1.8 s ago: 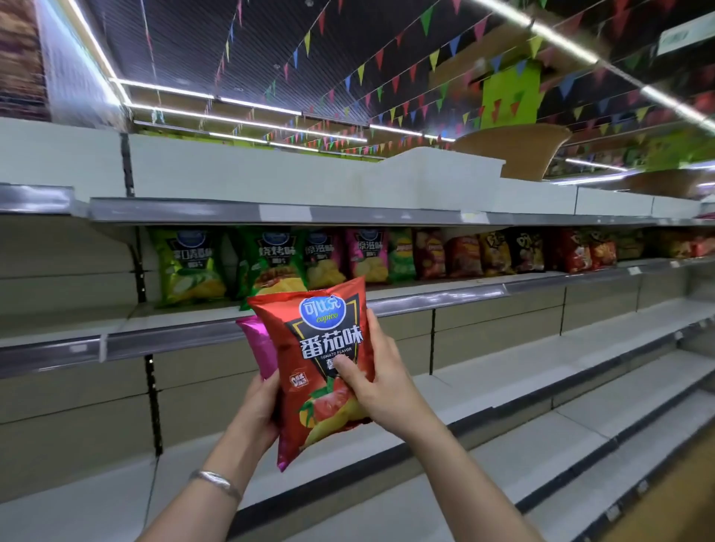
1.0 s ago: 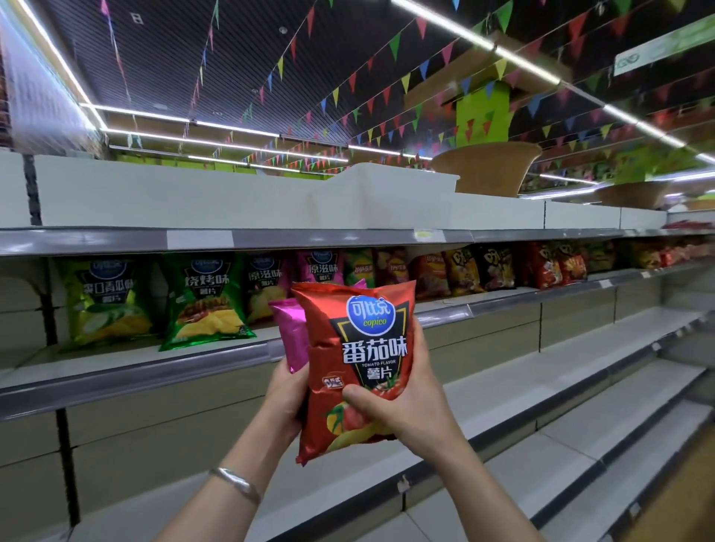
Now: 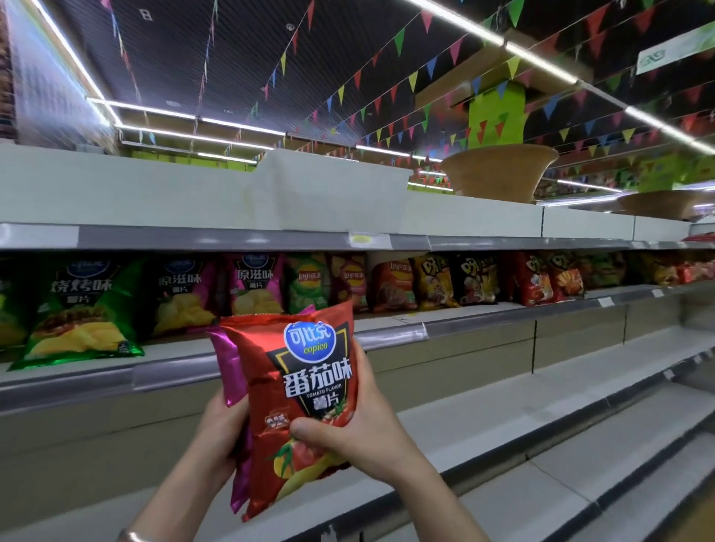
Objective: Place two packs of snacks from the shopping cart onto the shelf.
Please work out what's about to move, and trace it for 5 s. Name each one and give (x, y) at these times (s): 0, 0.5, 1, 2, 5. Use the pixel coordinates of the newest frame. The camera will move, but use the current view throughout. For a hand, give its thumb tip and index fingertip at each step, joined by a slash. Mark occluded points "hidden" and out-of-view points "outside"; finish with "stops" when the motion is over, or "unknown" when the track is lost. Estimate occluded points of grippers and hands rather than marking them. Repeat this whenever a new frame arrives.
red Copico tomato chip bag: (299, 402) (351, 385) (336, 379) (179, 373) hidden
pink Copico original chip bag: (232, 386) (279, 405) (236, 411) outside hidden
left hand: (271, 393)/(275, 378) (304, 387)/(285, 373) (245, 393)/(239, 376) outside unknown
right hand: (289, 427)/(335, 336) (352, 413)/(385, 333) (328, 413)/(375, 324) (83, 432)/(184, 338) unknown

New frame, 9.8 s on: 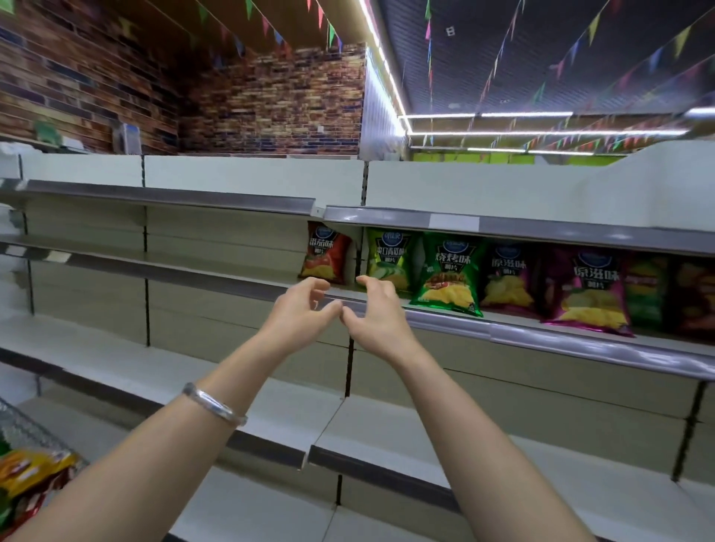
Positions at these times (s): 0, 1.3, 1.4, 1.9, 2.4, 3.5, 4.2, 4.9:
left hand: (341, 300)/(330, 284) (279, 296)/(273, 283) (286, 294)/(278, 279) (325, 282)/(309, 266) (230, 288)/(211, 273) outside outside outside
right hand: (338, 303)/(357, 274) (277, 299)/(296, 268) (285, 298)/(301, 267) (324, 290)/(333, 260) (229, 297)/(241, 267) outside outside/(3, 341) outside

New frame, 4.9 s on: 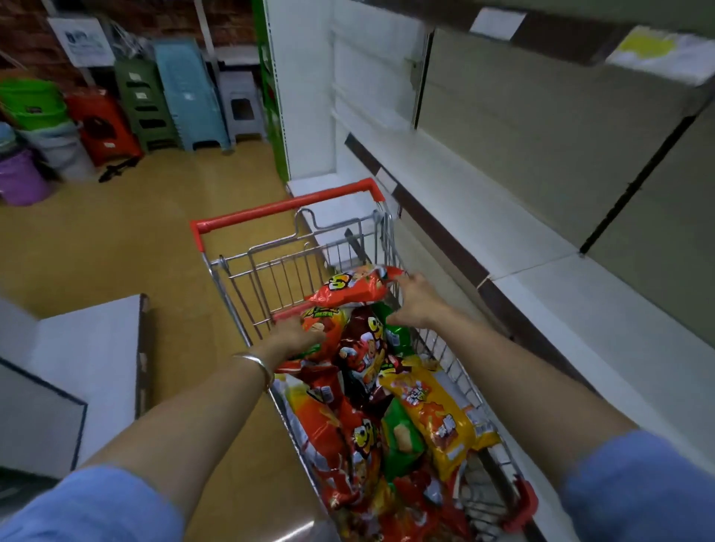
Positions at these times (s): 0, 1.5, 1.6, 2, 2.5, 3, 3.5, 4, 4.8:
red Orion tomato potato stick bag: (353, 287) (367, 285) (379, 289) (437, 356) outside hidden hidden hidden hidden
white and orange Orion kimchi potato stick bag: (322, 332) (340, 259) (355, 255) (447, 342) outside hidden hidden hidden hidden
left hand: (330, 336)/(309, 316) (344, 291)/(347, 298) (353, 288)/(356, 296) unknown
right hand: (385, 321)/(395, 276) (390, 275)/(389, 246) (411, 292)/(402, 247) (487, 359)/(482, 322) outside unknown

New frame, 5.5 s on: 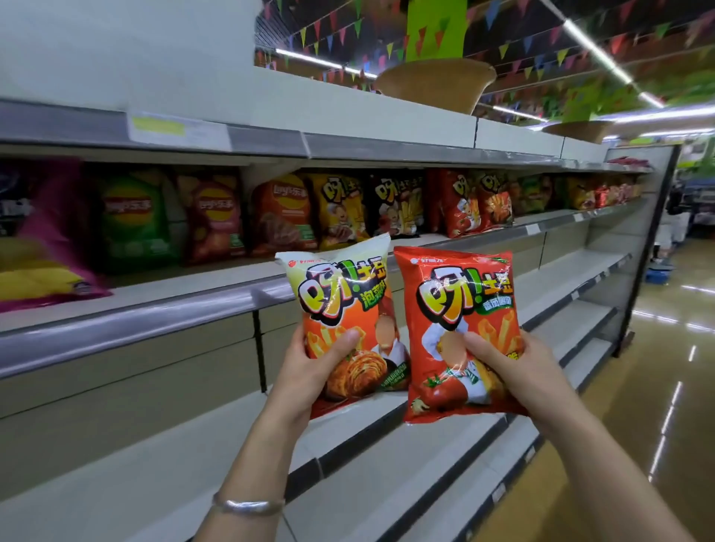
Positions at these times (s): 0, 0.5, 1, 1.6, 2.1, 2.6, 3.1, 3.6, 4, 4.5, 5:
red Orion tomato potato stick bag: (460, 333) (537, 291) (499, 277) (490, 258) (522, 251) (523, 252) (523, 257) (531, 260) (526, 241) (542, 212) (533, 210)
white and orange Orion kimchi potato stick bag: (346, 324) (457, 296) (451, 275) (457, 266) (500, 265) (516, 264) (521, 262) (526, 265) (513, 258) (515, 253) (526, 224)
left hand: (367, 334)/(339, 313) (482, 301)/(440, 288) (479, 276)/(432, 272) (486, 268)/(434, 266) (534, 264)/(473, 270) (551, 261)/(485, 267) (557, 261)/(489, 261) (564, 266)/(494, 265) (551, 255)/(479, 259) (552, 251)/(482, 255) (561, 221)/(495, 220)
right hand: (464, 337)/(464, 332) (545, 294)/(538, 292) (507, 277)/(506, 268) (498, 260)/(492, 256) (543, 246)/(511, 241) (537, 254)/(519, 244) (537, 254)/(515, 249) (544, 258)/(527, 253) (534, 239)/(527, 237) (548, 209)/(543, 215) (540, 208)/(532, 210)

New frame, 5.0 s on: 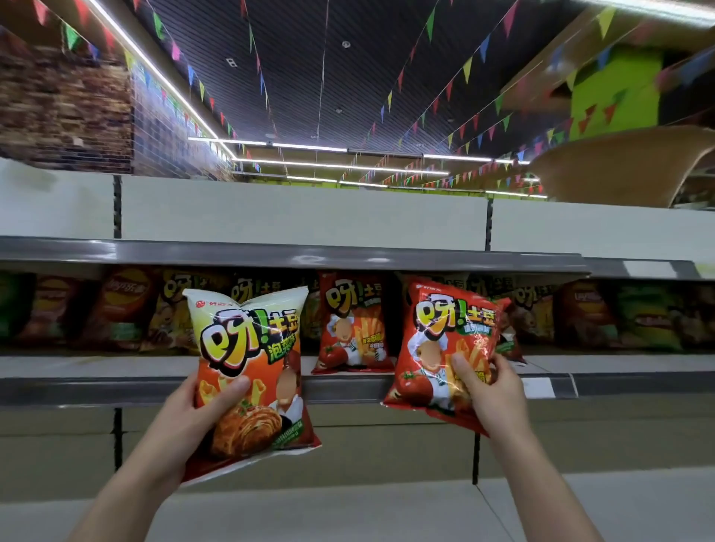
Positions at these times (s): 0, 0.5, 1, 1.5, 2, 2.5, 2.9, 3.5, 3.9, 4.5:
red Orion tomato potato stick bag: (449, 352) (456, 354) (462, 349) (400, 328) (361, 328) (356, 328) (358, 329) (359, 315) (355, 323) (330, 321)
white and orange Orion kimchi potato stick bag: (248, 382) (267, 366) (264, 361) (265, 355) (261, 363) (266, 360) (276, 354) (283, 351) (287, 358) (387, 359)
left hand: (253, 398)/(252, 361) (277, 381)/(267, 356) (272, 365)/(264, 352) (271, 352)/(263, 340) (262, 363)/(263, 357) (276, 355)/(268, 356) (271, 371)/(276, 354) (292, 346)/(285, 345) (289, 366)/(288, 355) (394, 359)/(392, 347)
right hand: (449, 351)/(465, 351) (452, 361)/(473, 351) (462, 350)/(475, 349) (405, 320)/(408, 322) (370, 319)/(375, 321) (363, 320)/(374, 317) (360, 323)/(376, 323) (328, 354)/(337, 304) (325, 364)/(334, 310) (388, 395)/(429, 326)

